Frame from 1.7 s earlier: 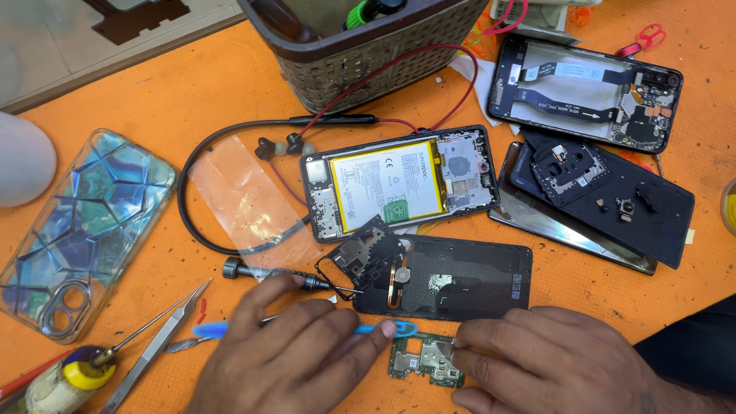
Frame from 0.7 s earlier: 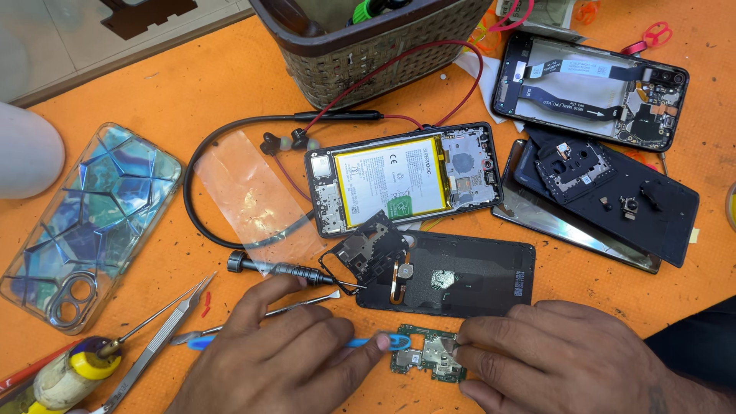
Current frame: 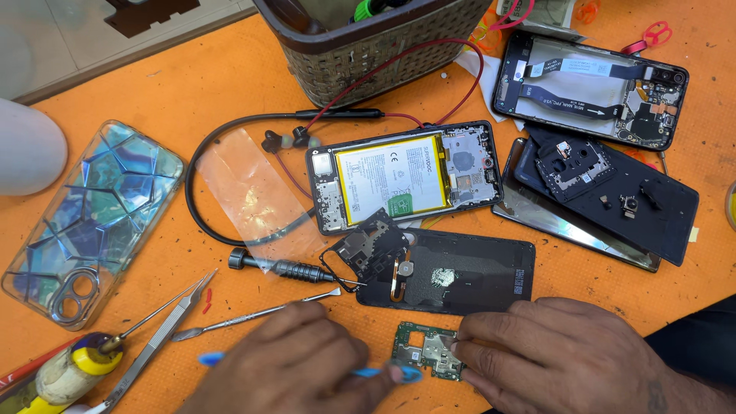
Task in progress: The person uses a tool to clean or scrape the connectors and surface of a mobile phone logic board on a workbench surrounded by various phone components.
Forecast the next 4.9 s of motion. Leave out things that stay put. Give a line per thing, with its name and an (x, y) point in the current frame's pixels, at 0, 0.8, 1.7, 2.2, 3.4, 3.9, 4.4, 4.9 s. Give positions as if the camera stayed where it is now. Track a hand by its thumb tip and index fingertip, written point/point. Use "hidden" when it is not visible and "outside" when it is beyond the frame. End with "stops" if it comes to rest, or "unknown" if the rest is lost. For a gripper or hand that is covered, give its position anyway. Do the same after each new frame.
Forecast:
blue toothbrush: (311, 367) (306, 340) (359, 354) (371, 356) (360, 352) (351, 347) (354, 331) (361, 331)
left hand: (370, 391)/(368, 382) (375, 382)/(383, 368) (419, 396)/(443, 381) (431, 380)/(452, 363) (435, 366)/(444, 362) (424, 371)/(432, 361) (428, 365)/(442, 354) (436, 354)/(455, 343)
right hand: (477, 380)/(467, 351) (478, 377)/(463, 350) (490, 380)/(469, 337) (495, 362)/(477, 331) (529, 383)/(495, 375) (519, 383)/(490, 373) (515, 383)/(500, 377) (508, 381)/(519, 384)

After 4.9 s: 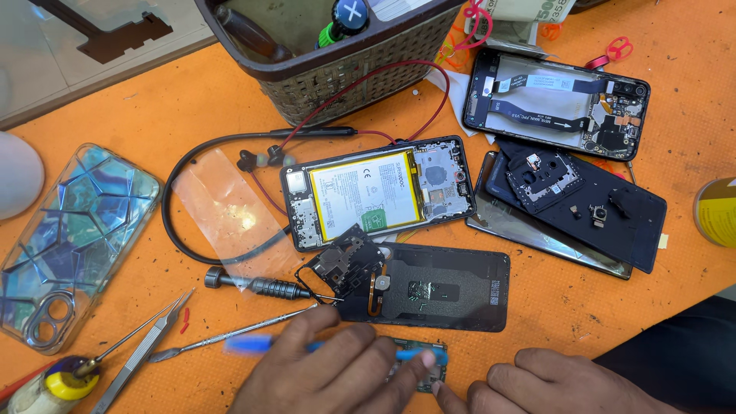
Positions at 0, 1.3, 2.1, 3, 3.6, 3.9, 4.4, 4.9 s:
blue toothbrush: (336, 350) (315, 347) (302, 349) (277, 355) (306, 348) (319, 348) (324, 339) (329, 354)
left hand: (412, 371)/(429, 359) (368, 386)/(387, 355) (348, 388)/(379, 354) (328, 402)/(353, 370) (353, 388)/(376, 354) (376, 382)/(396, 353) (381, 382)/(405, 350) (373, 381)/(397, 355)
right hand: (488, 394)/(499, 397) (457, 396)/(444, 368) (457, 400)/(446, 370) (456, 401)/(442, 373) (454, 403)/(440, 375) (466, 399)/(438, 377) stops

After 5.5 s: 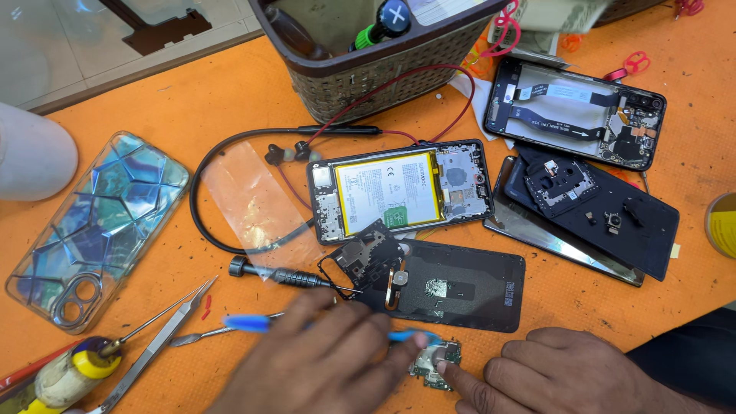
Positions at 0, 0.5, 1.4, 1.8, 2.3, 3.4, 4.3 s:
blue toothbrush: (332, 331) (308, 343) (295, 366) (334, 372) (336, 377) (352, 361) (347, 355)
left hand: (384, 374)/(405, 344) (351, 389)/(378, 361) (366, 403)/(389, 378) (393, 394)/(400, 385) (396, 390)/(406, 384) (408, 386)/(422, 370) (423, 380)/(439, 360)
right hand: (478, 399)/(453, 371) (472, 401)/(455, 371) (483, 401)/(459, 373) (483, 388)/(462, 363) (505, 389)/(471, 359) (489, 393)/(500, 383) (492, 396)/(522, 403)

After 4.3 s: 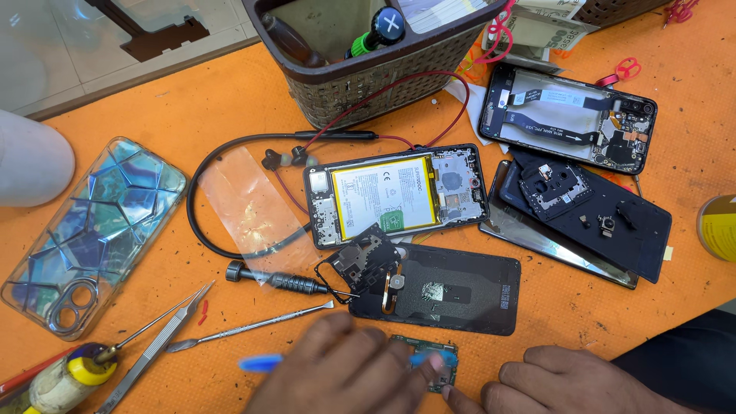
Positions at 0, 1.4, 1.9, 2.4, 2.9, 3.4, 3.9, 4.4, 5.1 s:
blue toothbrush: (343, 362) (339, 376) (342, 369) (325, 360) (307, 359) (351, 354) (322, 334) (300, 352) (294, 373)
left hand: (419, 387)/(434, 366) (405, 389)/(418, 380) (400, 379)/(414, 364) (380, 373)/(391, 353) (360, 375)/(380, 353) (397, 374)/(421, 351) (386, 377)/(409, 354) (360, 387)/(386, 363) (355, 412)/(379, 394)
right hand: (487, 401)/(518, 408) (480, 386)/(520, 399) (475, 389)/(504, 395) (491, 385)/(456, 377) (494, 390)/(454, 379) (482, 396)/(458, 377) (482, 401)/(454, 377) (490, 396)/(450, 379) (481, 400)/(453, 379)

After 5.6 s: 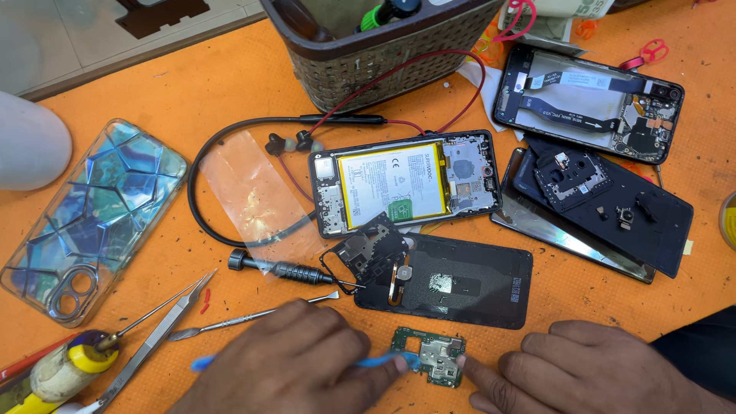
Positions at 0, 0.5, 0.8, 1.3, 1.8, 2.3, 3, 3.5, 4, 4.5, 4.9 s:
blue toothbrush: (306, 362) (341, 368) (341, 366) (364, 358) (369, 347) (380, 355) (381, 365) (363, 349) (343, 329) (337, 332) (349, 356)
left hand: (391, 398)/(406, 379) (408, 400)/(418, 388) (420, 398)/(428, 385) (437, 387)/(441, 371) (440, 381)/(449, 366) (445, 380)/(458, 362) (440, 383)/(452, 368) (418, 380)/(440, 355) (407, 375)/(430, 349) (402, 380)/(424, 357) (413, 385)/(426, 371)
right hand: (494, 401)/(474, 364) (502, 393)/(475, 362) (502, 392)/(477, 365) outside/(529, 405) outside/(519, 404) outside/(522, 404) outside/(520, 400) (499, 392)/(524, 402) (496, 377)/(481, 371) (496, 385)/(474, 369) (498, 382)/(471, 346)

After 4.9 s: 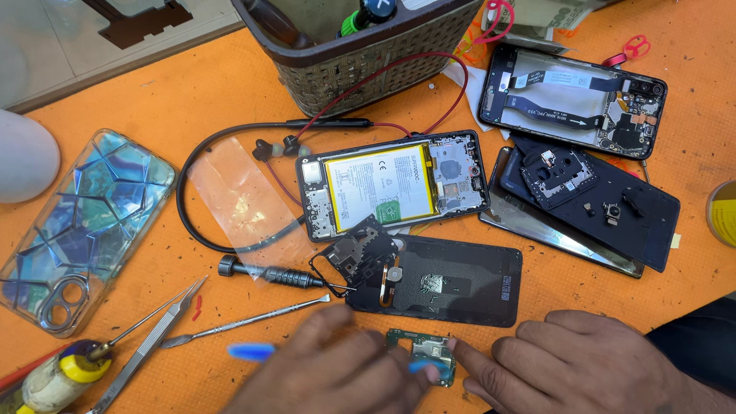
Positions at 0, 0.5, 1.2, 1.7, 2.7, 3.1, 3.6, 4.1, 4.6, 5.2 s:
blue toothbrush: (339, 360) (345, 370) (337, 357) (312, 343) (300, 333) (328, 347) (318, 333) (312, 332) (327, 348) (307, 336)
left hand: (404, 387)/(416, 372) (407, 391)/(422, 374) (390, 379)/(409, 361) (375, 372)/(395, 343) (371, 370)/(388, 346) (378, 373)/(398, 344) (382, 373)/(405, 345) (386, 373)/(410, 339) (376, 375)/(403, 340) (370, 377)/(395, 341)
right hand: (489, 381)/(461, 346) (487, 386)/(456, 347) (484, 387)/(457, 348) (489, 385)/(463, 363) (489, 394)/(462, 364) stops

